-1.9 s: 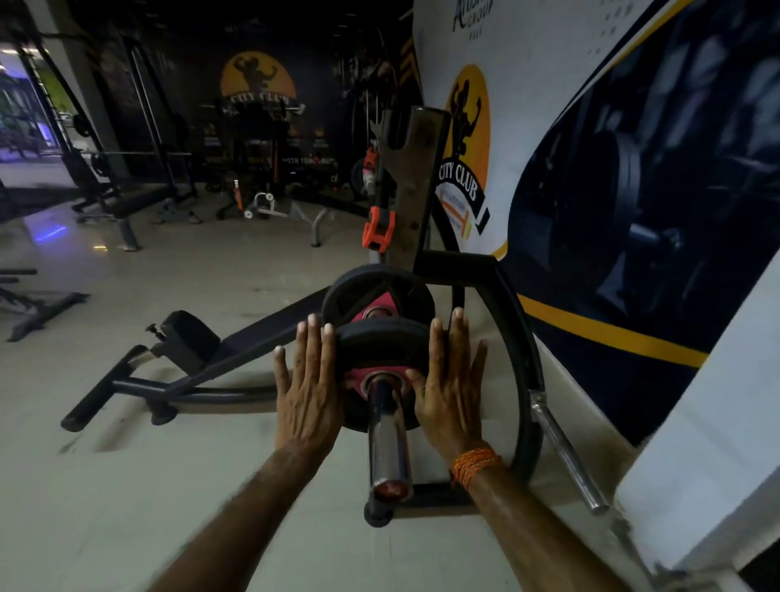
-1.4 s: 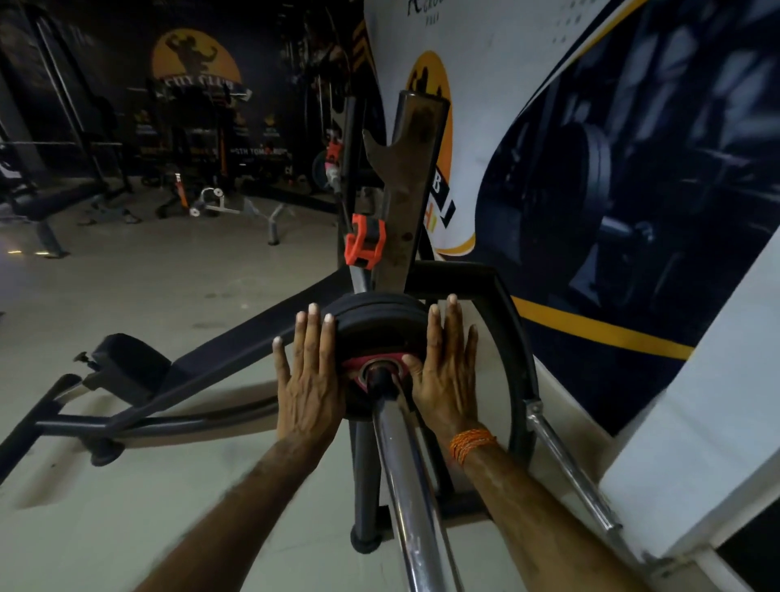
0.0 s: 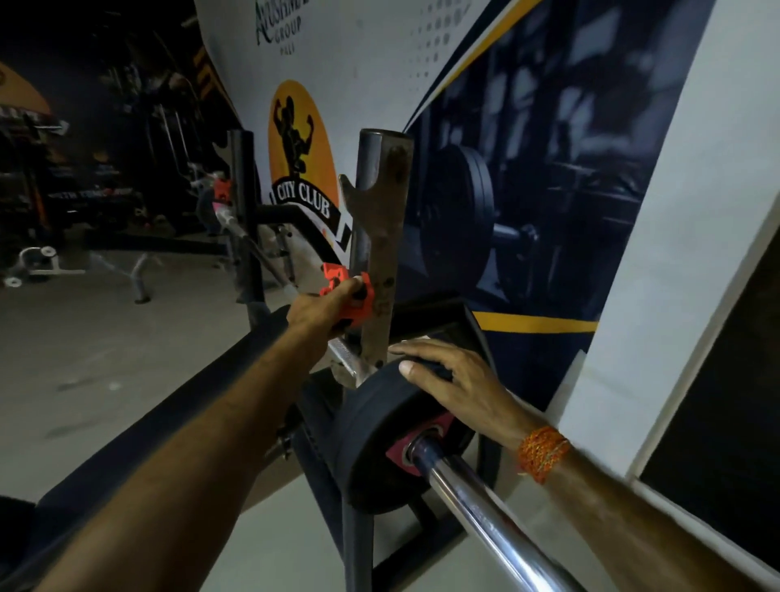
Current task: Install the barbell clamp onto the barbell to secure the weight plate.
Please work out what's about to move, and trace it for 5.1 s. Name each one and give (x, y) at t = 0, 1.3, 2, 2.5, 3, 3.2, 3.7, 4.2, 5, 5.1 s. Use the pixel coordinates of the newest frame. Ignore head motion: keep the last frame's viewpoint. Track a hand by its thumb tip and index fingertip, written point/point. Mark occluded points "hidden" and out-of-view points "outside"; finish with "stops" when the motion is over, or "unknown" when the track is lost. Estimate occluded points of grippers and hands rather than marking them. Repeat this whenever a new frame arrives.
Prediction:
orange-red barbell clamp: (347, 294) outside outside (548, 588) (435, 450) (438, 451) (440, 454) (433, 448) (437, 451) (448, 454)
left hand: (362, 278)/(340, 296) outside outside outside (439, 481)/(432, 489) (431, 476)/(415, 475) (430, 469)/(417, 480) (434, 475)/(427, 481) (438, 473)/(435, 485) (446, 487)/(438, 500)
right hand: (403, 364)/(392, 348) outside outside outside/(561, 537) (462, 447)/(455, 430) (461, 426)/(454, 444) (444, 421)/(445, 424) (466, 410)/(451, 440) (468, 430)/(461, 446) (487, 433)/(476, 453)

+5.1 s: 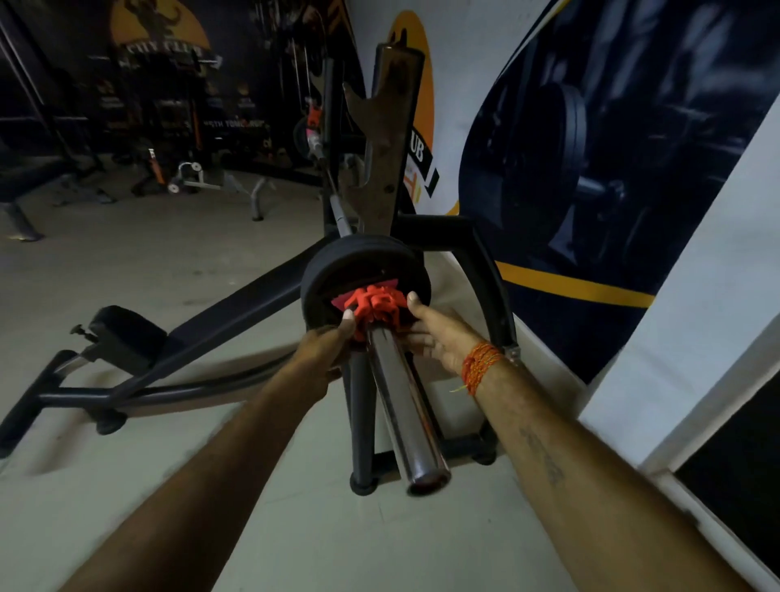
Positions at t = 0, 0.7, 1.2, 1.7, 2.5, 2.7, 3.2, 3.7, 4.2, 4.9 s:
left hand: (355, 314)/(357, 330) outside outside outside outside outside outside outside outside (52, 162)/(61, 157)
right hand: (405, 295)/(399, 312) outside/(545, 506) outside outside outside outside outside outside outside (69, 167)/(84, 165)

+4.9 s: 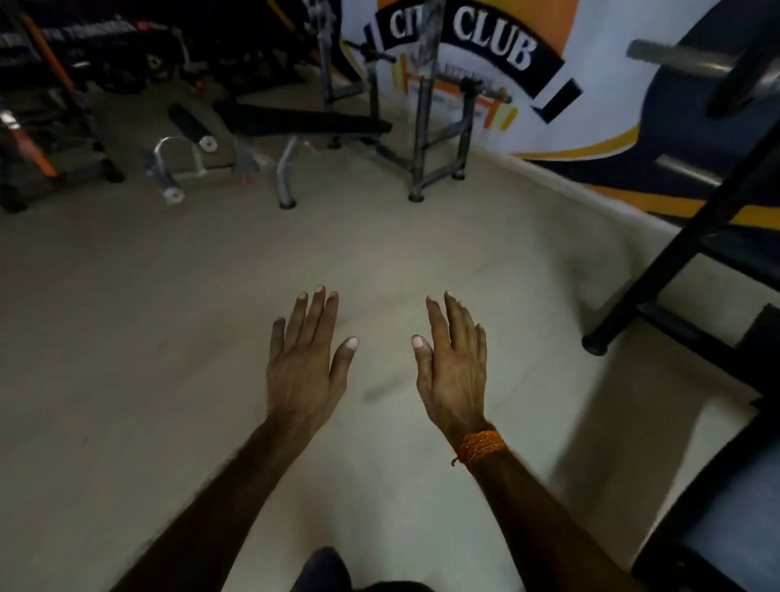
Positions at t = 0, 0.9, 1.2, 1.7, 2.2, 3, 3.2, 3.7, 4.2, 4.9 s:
orange-red barbell clamp: outside outside outside outside outside outside outside outside (703, 17) (617, 45)
left hand: (350, 337)/(328, 296) (472, 123)/(473, 105) (513, 92)/(516, 80) (577, 50)/(591, 38) (652, 19)/(676, 8) (771, 20)/outside (768, 23)/outside (765, 13)/outside outside/(702, 3) (618, 13)/(622, 25)
right hand: (423, 334)/(435, 303) (509, 134)/(528, 125) (541, 103)/(562, 93) (590, 65)/(616, 60) (657, 42)/(686, 32) outside outside outside outside (609, 26)/(617, 32)

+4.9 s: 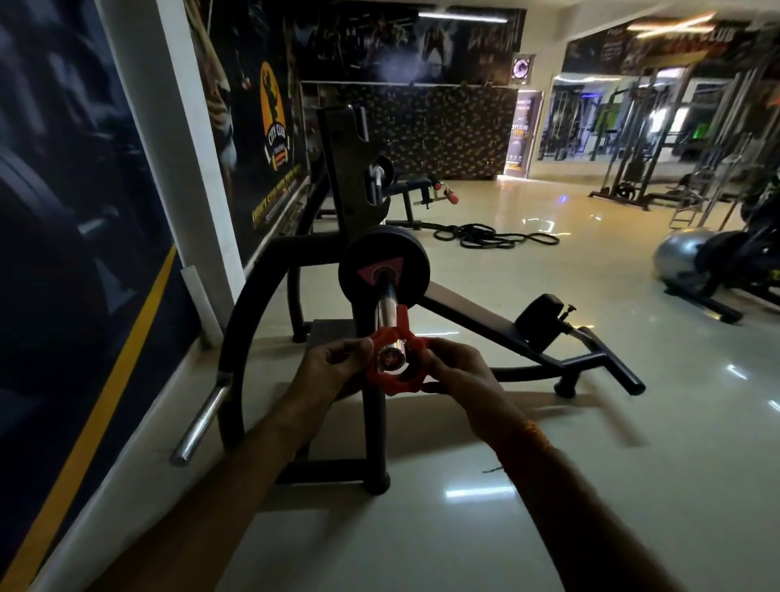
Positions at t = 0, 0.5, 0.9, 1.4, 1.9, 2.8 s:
orange-red barbell clamp: (394, 359) (389, 355) (385, 309) (387, 280) stops
left hand: (367, 346)/(377, 345) (368, 351)/(368, 334) (373, 309)/(374, 311) (378, 277)/(376, 286) stops
right hand: (421, 350)/(409, 345) (409, 356)/(409, 331) (401, 307)/(405, 296) (397, 261)/(398, 278) (374, 250)/(382, 268) (401, 267)/(400, 282)

